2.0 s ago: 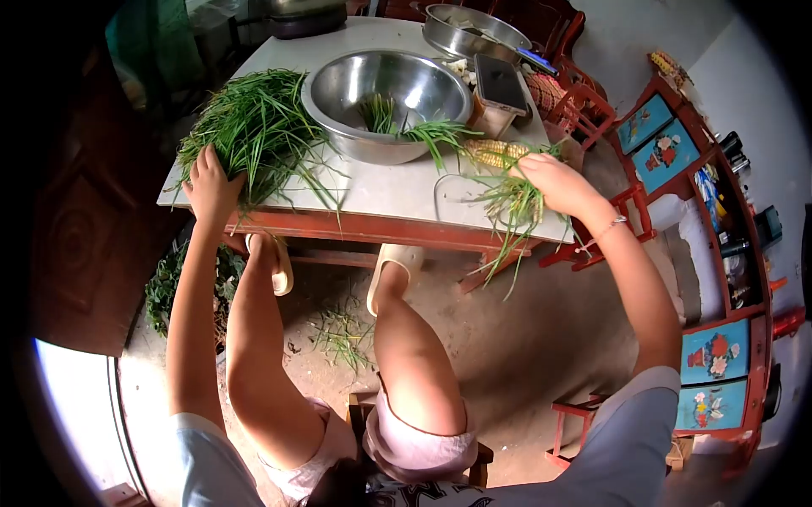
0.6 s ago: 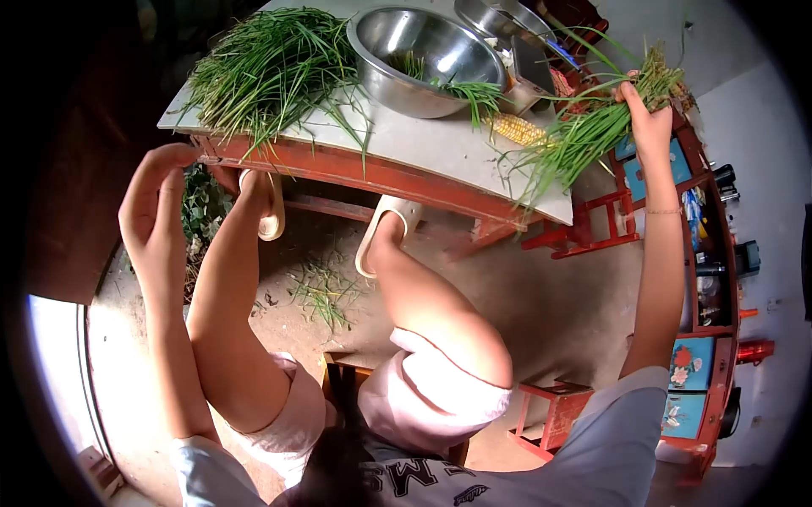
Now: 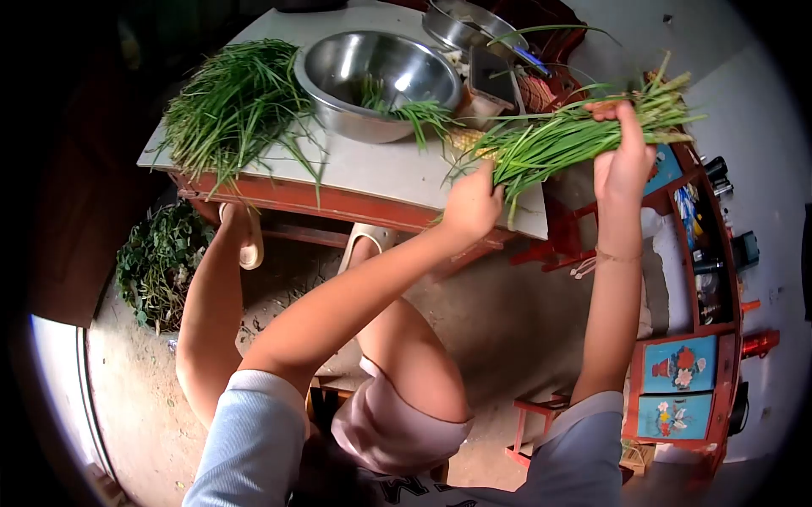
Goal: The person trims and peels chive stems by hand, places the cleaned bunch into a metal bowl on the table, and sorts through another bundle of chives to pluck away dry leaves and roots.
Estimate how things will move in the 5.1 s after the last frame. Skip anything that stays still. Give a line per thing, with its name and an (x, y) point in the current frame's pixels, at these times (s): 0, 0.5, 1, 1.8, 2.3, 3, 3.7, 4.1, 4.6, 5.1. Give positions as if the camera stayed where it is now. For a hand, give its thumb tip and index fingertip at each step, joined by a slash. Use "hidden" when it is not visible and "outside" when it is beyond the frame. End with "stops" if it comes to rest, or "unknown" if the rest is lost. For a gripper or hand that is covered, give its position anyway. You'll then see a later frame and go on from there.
bundle of chives: (584, 134) (538, 278) (558, 295) (571, 303) (553, 246) (197, 220) (263, 249) (246, 294) (271, 255) (242, 289)
few loose chive stalks: hidden hidden (388, 240) (401, 259) (300, 255) (270, 371) (194, 413) (169, 279) (243, 297) (236, 307)
left hand: (502, 187)/(487, 173) (441, 290)/(432, 287) (375, 260)/(375, 262) (408, 260)/(421, 273) (309, 267)/(323, 290) (285, 338)/(287, 329) (210, 337)/(201, 320) (231, 273)/(231, 258) (278, 327)/(284, 329) (277, 361)/(269, 360)
right hand: (620, 104)/(611, 104) (609, 249)/(600, 256) (601, 266)/(590, 274) (667, 285)/(650, 295) (718, 232)/(704, 237) (175, 25)/(185, 86) (284, 181)/(299, 210) (232, 296)/(221, 255) (256, 257)/(264, 261) (227, 321)/(241, 302)

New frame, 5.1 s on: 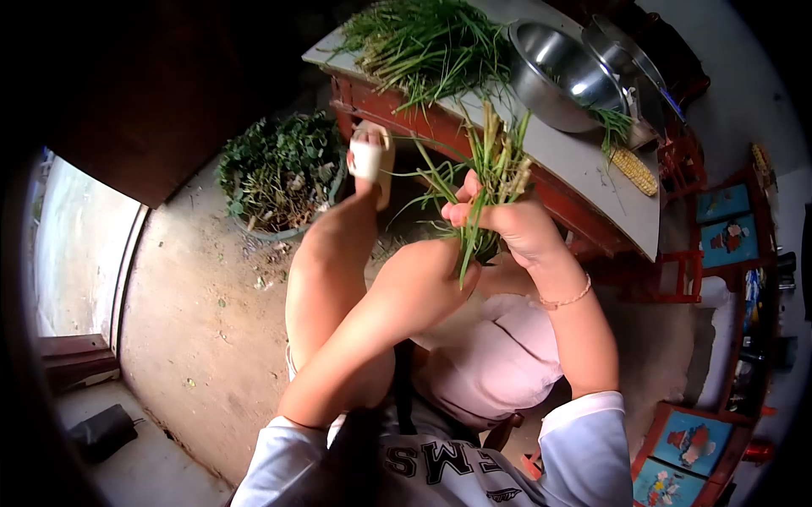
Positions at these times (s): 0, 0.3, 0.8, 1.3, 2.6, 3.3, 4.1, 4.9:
bundle of chives: (492, 190) (546, 211) (527, 236) (552, 189) (524, 184) (509, 191) (497, 183) (496, 197)
few loose chive stalks: (447, 209) (451, 262) (483, 214) (424, 170) (459, 213) (456, 204) (463, 203) (428, 180)
left hand: (474, 271)/(457, 270) (489, 320)/(451, 316) (498, 235)/(496, 223) (428, 172)/(430, 169) (460, 217)/(457, 220) (451, 208)/(456, 212) (457, 212)/(465, 204) (431, 192)/(445, 194)
right hand: (452, 215)/(473, 203) (488, 251)/(518, 236) (487, 251)/(501, 222) (543, 178)/(536, 175) (500, 180)/(503, 176) (471, 209)/(468, 197) (465, 198)/(455, 190) (476, 197)/(484, 188)

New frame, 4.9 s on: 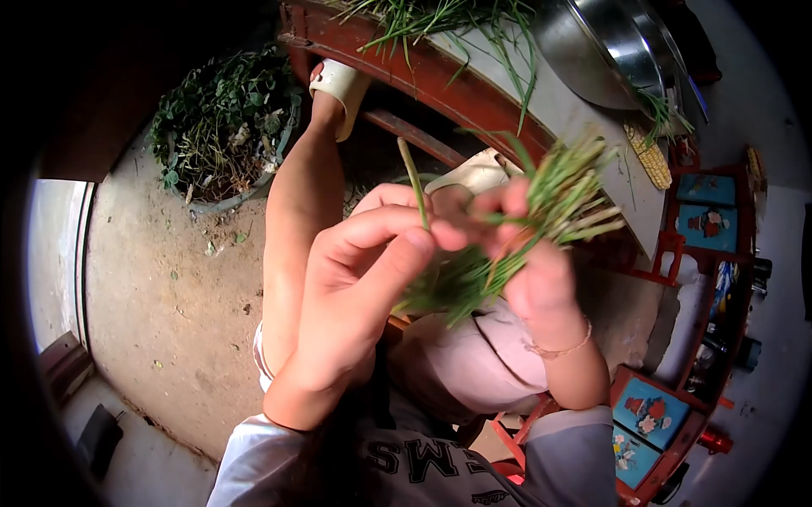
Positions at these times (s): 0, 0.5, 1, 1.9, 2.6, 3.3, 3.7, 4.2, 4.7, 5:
bundle of chives: (527, 228) (522, 239) (531, 235) (533, 252) (539, 246) (540, 245) (547, 234) (537, 229) (504, 231) (456, 234)
few loose chive stalks: (421, 209) (411, 232) (417, 233) (429, 236) hidden hidden (351, 191) (298, 248) (288, 279) (287, 309)
left hand: (427, 236)/(453, 241) (436, 249)/(428, 225) (439, 246)/(442, 227) (441, 249)/(437, 233) (384, 212)/(377, 212) (443, 236)/(458, 211) (267, 183)/(300, 157) (222, 168)/(223, 160) (212, 168)/(198, 191) (214, 169)/(199, 178)
right hand: (494, 224)/(506, 206) (444, 259)/(451, 246) (459, 249)/(463, 241) (457, 259)/(465, 257) (465, 268)/(480, 226) (477, 261)/(480, 244) (569, 192)/(548, 197) (545, 188)/(522, 190) (491, 207)/(472, 197) (417, 239)/(409, 217)

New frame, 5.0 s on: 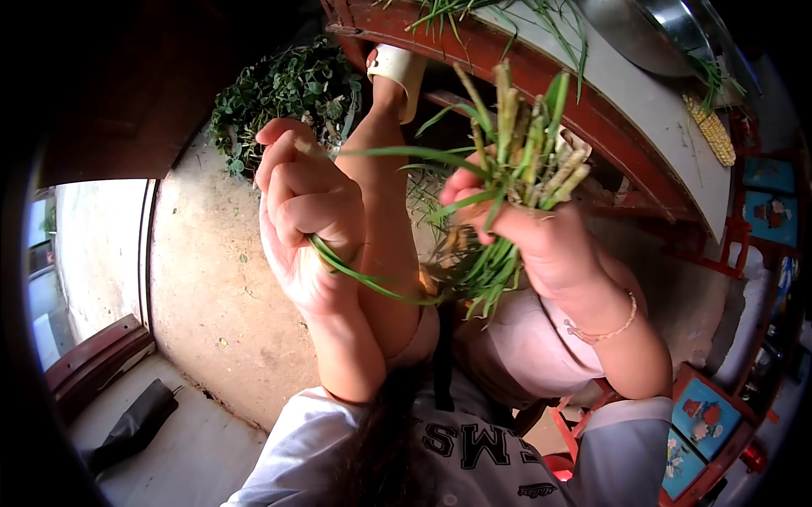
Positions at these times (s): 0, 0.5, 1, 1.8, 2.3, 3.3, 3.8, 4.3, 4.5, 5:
bundle of chives: (514, 190) (445, 214) (495, 204) (576, 182) (579, 180) (615, 166) (597, 182) (568, 170) (565, 172) (491, 182)
few loose chive stalks: (343, 266) (363, 269) (297, 263) (389, 216) (475, 179) (451, 175) (366, 191) (308, 194) (276, 201) (236, 214)
left hand: (271, 138)/(256, 145) (257, 150)/(248, 165) (205, 167)/(200, 177) (314, 174)/(343, 206) (537, 198)/(539, 194) (486, 182)/(487, 183) (358, 145)/(372, 141) (257, 165)/(286, 148) (196, 190)/(216, 166) (160, 220)/(172, 201)
right hand: (473, 195)/(465, 175) (392, 266)/(400, 198) (455, 226)/(449, 197) (542, 188)/(535, 154) (519, 228)/(533, 187) (606, 147)/(603, 124) (584, 145)/(583, 129) (562, 130)/(550, 127) (571, 123)/(556, 117) (463, 151)/(472, 147)

